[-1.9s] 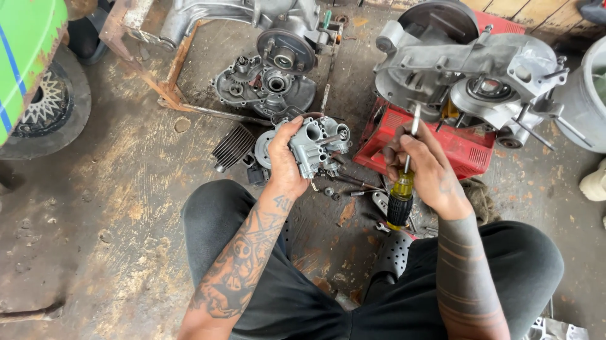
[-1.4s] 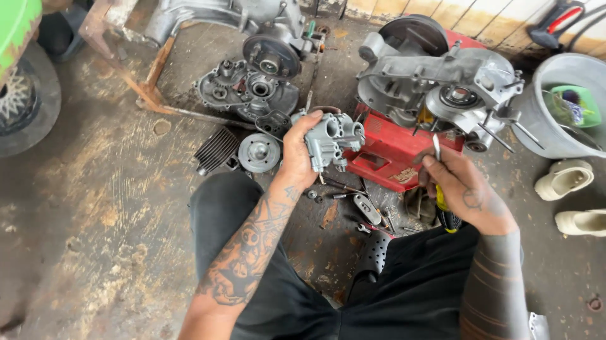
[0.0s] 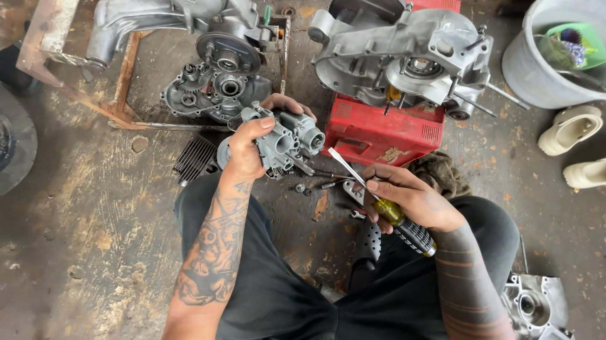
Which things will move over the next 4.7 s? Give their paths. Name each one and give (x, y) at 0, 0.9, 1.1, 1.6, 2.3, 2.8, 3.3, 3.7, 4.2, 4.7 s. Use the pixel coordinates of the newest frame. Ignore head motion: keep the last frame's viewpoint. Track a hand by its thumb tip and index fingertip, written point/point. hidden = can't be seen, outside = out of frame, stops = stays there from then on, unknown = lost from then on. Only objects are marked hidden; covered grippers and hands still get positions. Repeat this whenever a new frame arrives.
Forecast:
grey metal carburetor body: (282, 144) (301, 149) (305, 150) (313, 146) (320, 153) (330, 154) stops
flathead screwdriver with yellow and black handle: (383, 203) (379, 203) (378, 203) (368, 182) (372, 179) (382, 190) (390, 169) (391, 164) stops
carburetor float cover with cream float: (310, 138) (325, 149) (328, 150) (334, 141) (342, 150) (353, 153) (347, 146) stops
left hand: (269, 125)/(299, 113) (305, 149)/(321, 133) (309, 151)/(325, 134) (325, 144)/(331, 127) (328, 150)/(338, 135) (338, 143)/(350, 134) (308, 122)/(330, 120) stops
right hand: (371, 184)/(361, 190) (361, 191)/(359, 194) (359, 189)/(359, 189) (355, 181)/(364, 174) (363, 176)/(364, 174) (373, 159)/(378, 158) (355, 160)/(365, 155) (360, 163)/(362, 154) (361, 161)/(365, 156) (362, 163)/(367, 151)

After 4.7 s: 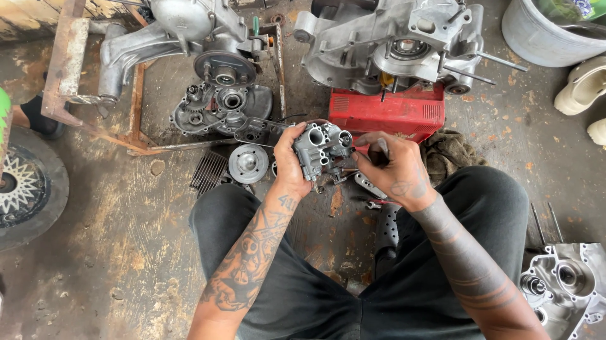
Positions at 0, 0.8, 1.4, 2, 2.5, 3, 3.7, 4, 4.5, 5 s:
grey metal carburetor body: (320, 150) (321, 150) (322, 149) (325, 151) (324, 149) (324, 150) (326, 151) (326, 151) (336, 159) (330, 155)
flathead screwdriver with yellow and black handle: (385, 153) (387, 152) (390, 154) (388, 151) (390, 153) (393, 153) (392, 154) (392, 150) (387, 151) (411, 156)
carburetor float cover with cream float: (342, 141) (343, 141) (344, 142) (346, 143) (346, 143) (347, 143) (348, 144) (348, 145) (359, 151) (370, 141)
left hand: (301, 125)/(321, 119) (303, 126)/(323, 120) (302, 124)/(323, 119) (303, 124)/(320, 122) (303, 123)/(326, 120) (304, 124)/(326, 120) (305, 126)/(327, 122) (307, 126)/(328, 123) (321, 131)/(338, 135) (318, 128)/(343, 128)
right hand: (356, 157)/(358, 144) (359, 157)/(361, 147) (362, 156)/(359, 144) (359, 157)/(363, 149) (365, 156)/(363, 147) (365, 157)/(363, 147) (365, 158)/(361, 147) (359, 158)/(365, 136) (356, 161)/(364, 144) (372, 150)/(382, 135)

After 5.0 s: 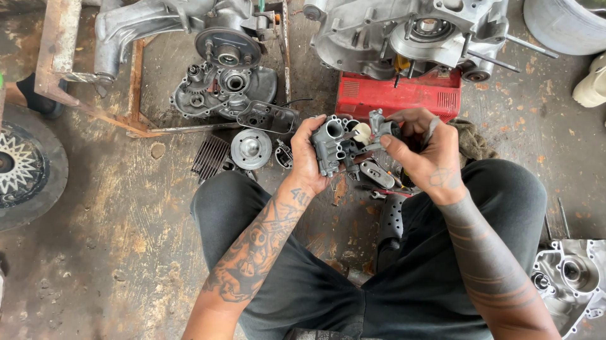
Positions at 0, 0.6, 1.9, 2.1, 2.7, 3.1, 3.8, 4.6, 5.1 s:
grey metal carburetor body: (335, 144) (294, 140) (245, 130) (246, 130) (249, 129) (247, 132) (254, 146) (253, 140) (263, 159)
flathead screwdriver with yellow and black handle: (423, 146) (395, 134) (297, 123) (297, 123) hidden hidden (342, 164) (378, 175) (334, 204)
carburetor float cover with cream float: (379, 129) (364, 129) hidden hidden (331, 167) (325, 175) stops
left hand: (323, 115)/(349, 114) (270, 112)/(297, 108) (223, 117)/(245, 105) (223, 117)/(247, 104) (225, 115)/(247, 105) (218, 117)/(245, 108) (218, 126)/(254, 111) (220, 123)/(251, 104) (255, 157)/(284, 132)
right hand: (380, 139)/(390, 124) (366, 138)/(375, 125) (333, 169)/(336, 165) (336, 168)/(330, 159) (334, 172)/(333, 157) (341, 162)/(345, 157) (346, 124)/(333, 144) (370, 161)/(364, 165) (327, 183)/(328, 203)

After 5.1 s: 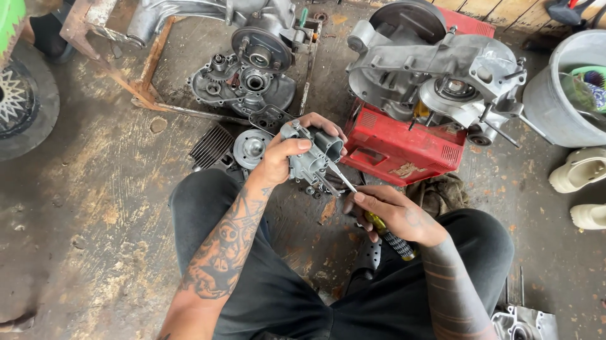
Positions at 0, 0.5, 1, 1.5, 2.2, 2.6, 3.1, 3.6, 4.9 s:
grey metal carburetor body: (311, 154) (315, 159) (290, 128) (292, 129) (293, 130) (294, 130) (295, 130) (297, 132) (292, 128)
flathead screwdriver with yellow and black handle: (371, 215) (376, 217) (368, 207) (351, 214) (356, 217) (353, 215) stops
left hand: (307, 150)/(336, 135) (323, 158)/(340, 141) (264, 102)/(294, 97) (268, 104)/(298, 98) (264, 105)/(299, 96) (265, 106)/(299, 97) (266, 106)/(300, 98) (268, 109)/(301, 101) (264, 104)/(298, 95)
right hand: (358, 194)/(351, 213) (358, 197)/(359, 220) (360, 186)/(349, 199) (341, 188)/(331, 203) (348, 188)/(335, 206) (347, 188)/(336, 206) (347, 188)/(340, 208) (344, 188)/(347, 212) (343, 184)/(348, 209)

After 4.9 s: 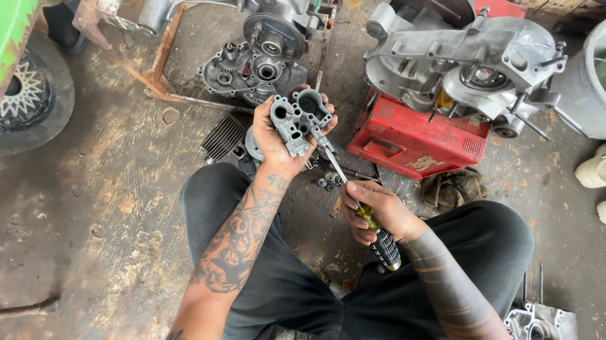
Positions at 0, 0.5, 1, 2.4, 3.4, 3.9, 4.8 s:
flathead screwdriver with yellow and black handle: (363, 210) (365, 208) (365, 209) (366, 203) (373, 211) (369, 211) (376, 203)
right hand: (351, 180)/(356, 205) (353, 178)/(358, 204) (353, 179)/(359, 205) (352, 174)/(360, 201) (357, 178)/(368, 205) (352, 181)/(363, 209) (368, 180)/(361, 199)

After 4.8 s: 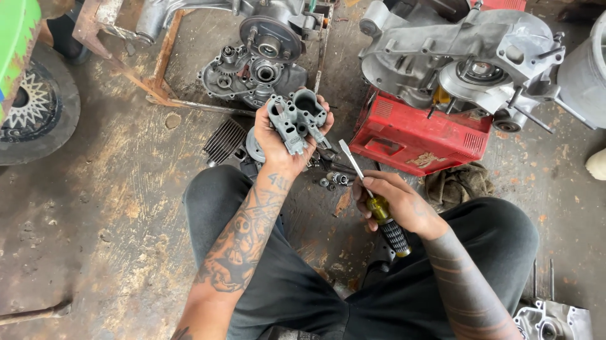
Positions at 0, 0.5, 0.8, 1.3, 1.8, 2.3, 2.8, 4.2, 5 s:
grey metal carburetor body: (295, 119) (298, 121) (299, 122) (300, 123) (301, 124) (305, 124) (301, 124) (359, 223) (357, 226)
flathead screwdriver with yellow and black handle: (374, 201) (367, 210) (366, 210) (363, 211) (368, 209) (365, 203) (386, 172) (401, 238) (394, 238)
left hand: (271, 97)/(303, 87) (271, 98)/(305, 87) (272, 99)/(307, 87) (269, 101)/(306, 87) (269, 102)/(306, 88) (271, 104)/(304, 88) (273, 103)/(310, 90) (344, 246)/(350, 230) (349, 238)/(345, 237)
right hand: (365, 178)/(359, 197) (355, 177)/(354, 202) (353, 179)/(353, 203) (351, 182)/(352, 207) (354, 178)/(357, 203) (352, 177)/(354, 200) (377, 155)/(372, 139) (365, 246)/(386, 235) (367, 239)/(375, 219)

